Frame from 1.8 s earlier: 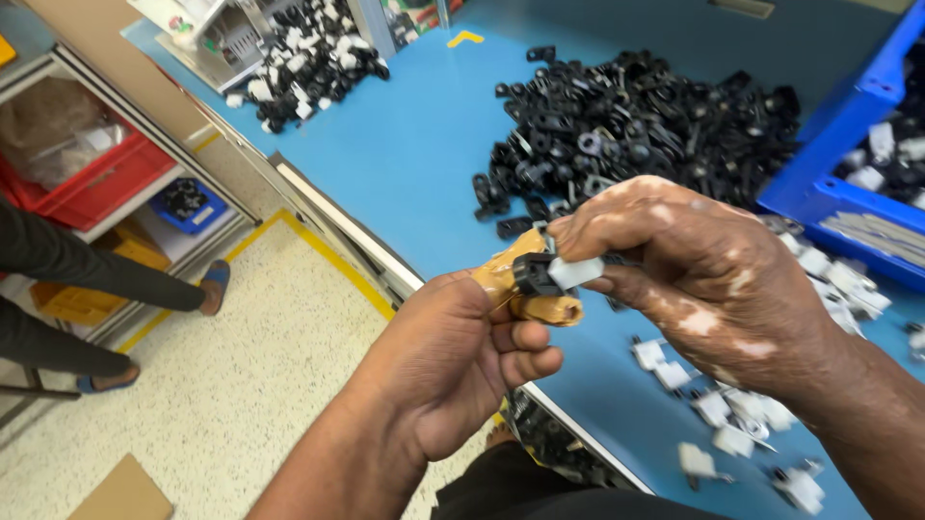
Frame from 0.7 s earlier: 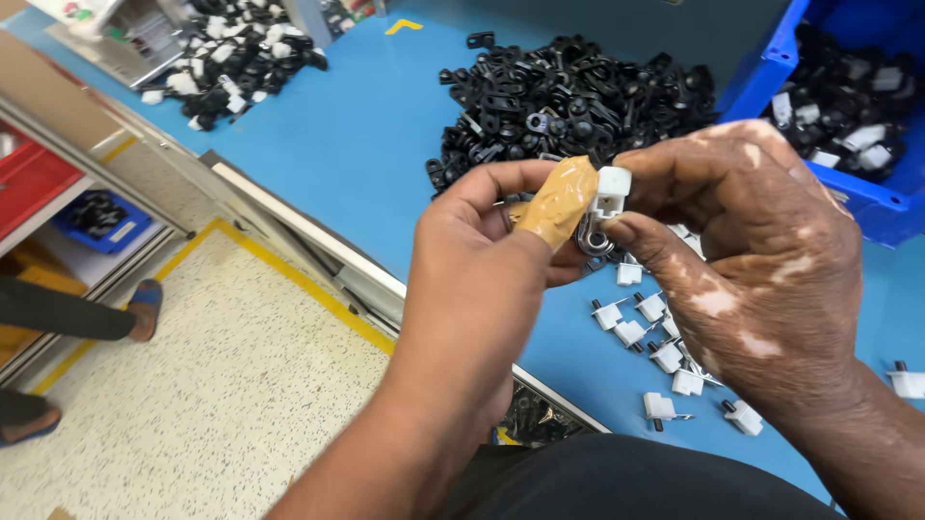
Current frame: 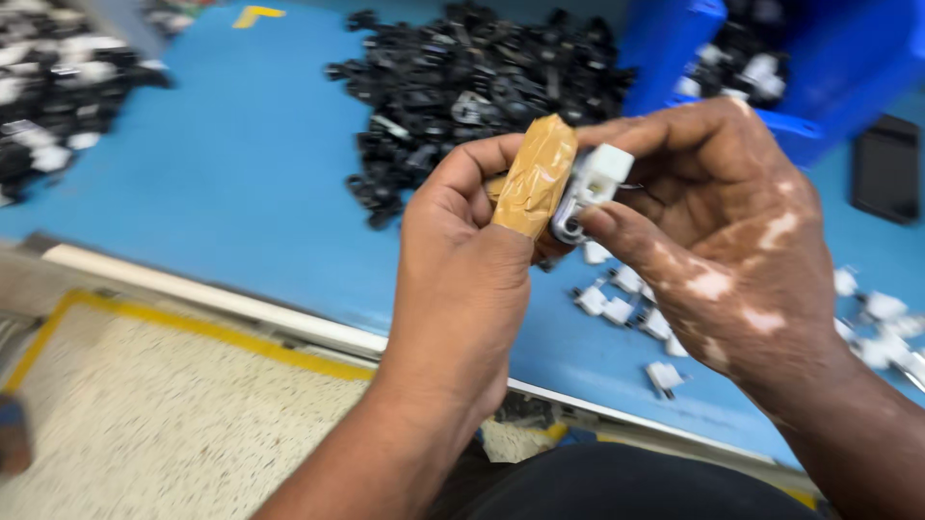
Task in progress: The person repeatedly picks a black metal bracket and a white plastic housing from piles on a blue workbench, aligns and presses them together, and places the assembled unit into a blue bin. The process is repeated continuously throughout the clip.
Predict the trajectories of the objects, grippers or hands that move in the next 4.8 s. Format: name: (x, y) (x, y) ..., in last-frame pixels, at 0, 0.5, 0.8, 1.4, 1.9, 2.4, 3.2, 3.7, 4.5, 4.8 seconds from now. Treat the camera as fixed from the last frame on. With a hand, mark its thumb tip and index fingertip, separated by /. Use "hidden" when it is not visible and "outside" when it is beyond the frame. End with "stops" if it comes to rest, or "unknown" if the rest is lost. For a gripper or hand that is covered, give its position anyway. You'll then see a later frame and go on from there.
black metal bracket: (569, 209) (849, 172) outside outside outside outside hidden hidden hidden hidden
white plastic housing: (600, 176) (909, 163) outside hidden outside outside outside hidden hidden hidden
black metal bracket: hidden hidden (501, 293) (501, 293) (501, 293) (499, 292) (494, 289) (581, 270) (738, 227) (744, 243)
white plastic housing: hidden hidden hidden hidden hidden hidden (652, 312) (673, 302) outside outside
left hand: (540, 193)/(547, 154) (798, 155)/(841, 111) outside outside outside outside (544, 321)/(552, 285) (612, 291)/(631, 258) (912, 191)/(918, 179) (888, 218)/(908, 196)
right hand: (598, 214)/(636, 147) (881, 198)/outside outside unknown

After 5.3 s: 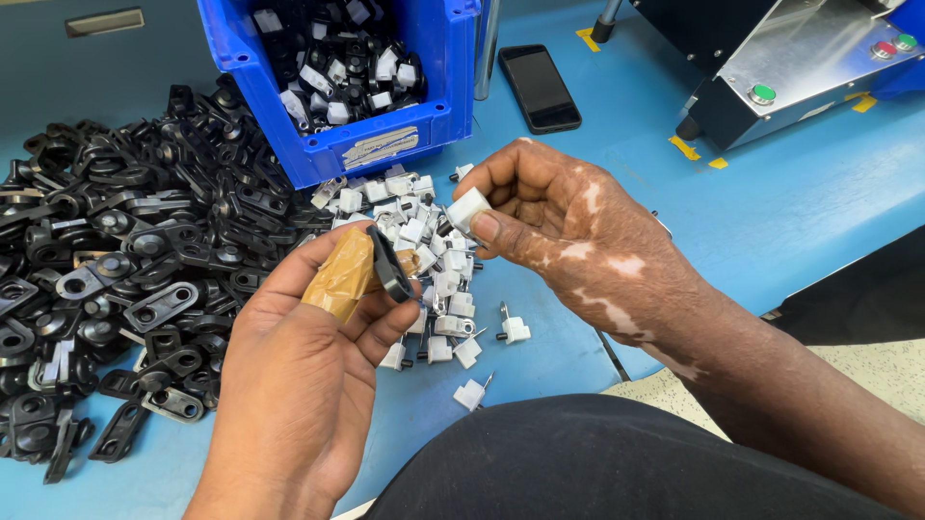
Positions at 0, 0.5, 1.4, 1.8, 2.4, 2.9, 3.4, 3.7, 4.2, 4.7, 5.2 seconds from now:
black metal bracket: (389, 263) (375, 280) (356, 252) (278, 280) (223, 263) (252, 243) (236, 241) (234, 244) (346, 227) (573, 157) (448, 175)
white plastic housing: (468, 211) (453, 232) (381, 227) (312, 283) (246, 222) (294, 200) (249, 208) (254, 208) (379, 196) (613, 170) (515, 148)
left hand: (359, 299)/(368, 239) (347, 312)/(357, 252) (311, 254)/(357, 241) (253, 285)/(308, 275) (237, 291)/(201, 222) (258, 261)/(245, 193) (256, 232)/(248, 197) (253, 215)/(253, 179) (327, 216)/(324, 184) (515, 166)/(477, 120) (404, 174)/(378, 140)
right hand: (472, 220)/(465, 207) (456, 247)/(454, 228) (397, 241)/(401, 191) (342, 277)/(325, 247) (279, 256)/(274, 191) (302, 251)/(318, 178) (261, 243)/(305, 173) (257, 240)/(289, 162) (371, 230)/(402, 172) (577, 194)/(590, 148) (463, 163)/(465, 163)

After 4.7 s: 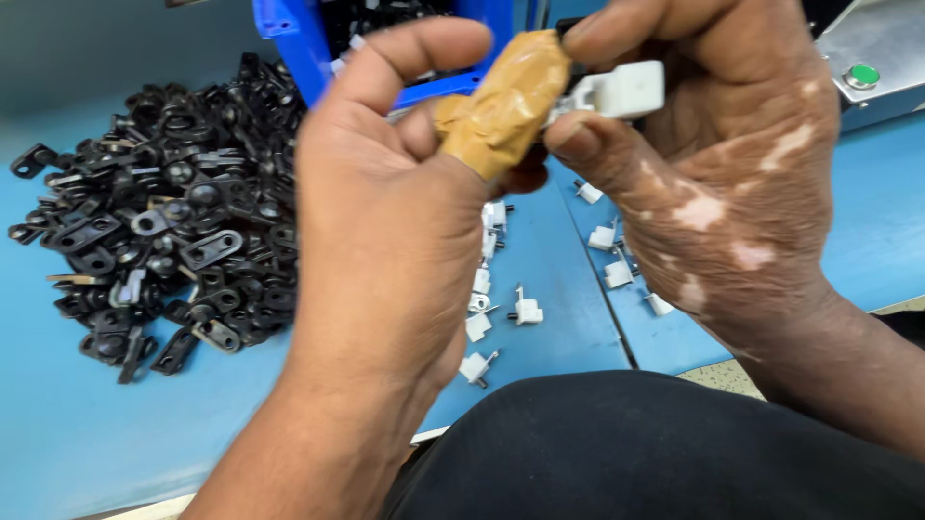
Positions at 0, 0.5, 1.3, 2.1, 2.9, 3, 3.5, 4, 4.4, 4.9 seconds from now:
black metal bracket: (568, 65) (427, 67) (377, 65) (377, 141) hidden hidden hidden hidden hidden hidden
white plastic housing: (624, 90) (513, 58) (387, 117) (387, 169) hidden hidden hidden hidden hidden hidden
black metal bracket: (184, 237) (184, 237) (184, 237) (184, 237) (184, 237) (158, 245) (240, 189) (286, 201) (375, 176) (360, 136)
white plastic housing: hidden hidden hidden hidden (370, 267) (370, 267) (379, 268) (403, 162) (383, 122) (358, 119)
left hand: (517, 88)/(481, 32) (391, 92)/(365, 49) (349, 96)/(323, 7) (329, 84)/(339, 52) (178, 252)/(156, 218) (177, 261)/(161, 228) (211, 217)/(222, 190) (237, 190)/(271, 189) (332, 174)/(370, 165) (333, 141)/(372, 130)
right hand: (579, 120)/(611, 71) (450, 77)/(462, 83) (353, 170)/(407, 69) (357, 228)/(404, 129) (426, 170)/(422, 124) (395, 237)/(390, 204) (388, 296)/(372, 253) (405, 172)/(395, 160) (398, 149)/(395, 102) (389, 128)/(359, 85)

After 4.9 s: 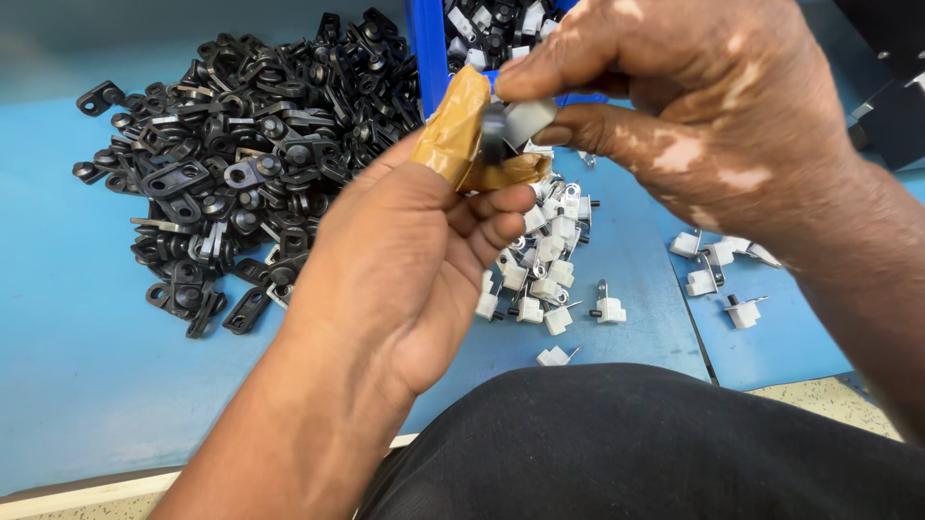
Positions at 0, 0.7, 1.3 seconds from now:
black metal bracket: (493, 133) (512, 98) (532, 111)
white plastic housing: (529, 118) (534, 71) (573, 79)
left hand: (459, 135)/(497, 127) (485, 159)/(484, 41) (519, 67)/(529, 12)
right hand: (537, 129)/(520, 84) (533, 112)/(544, 52) (560, 135)/(599, 59)

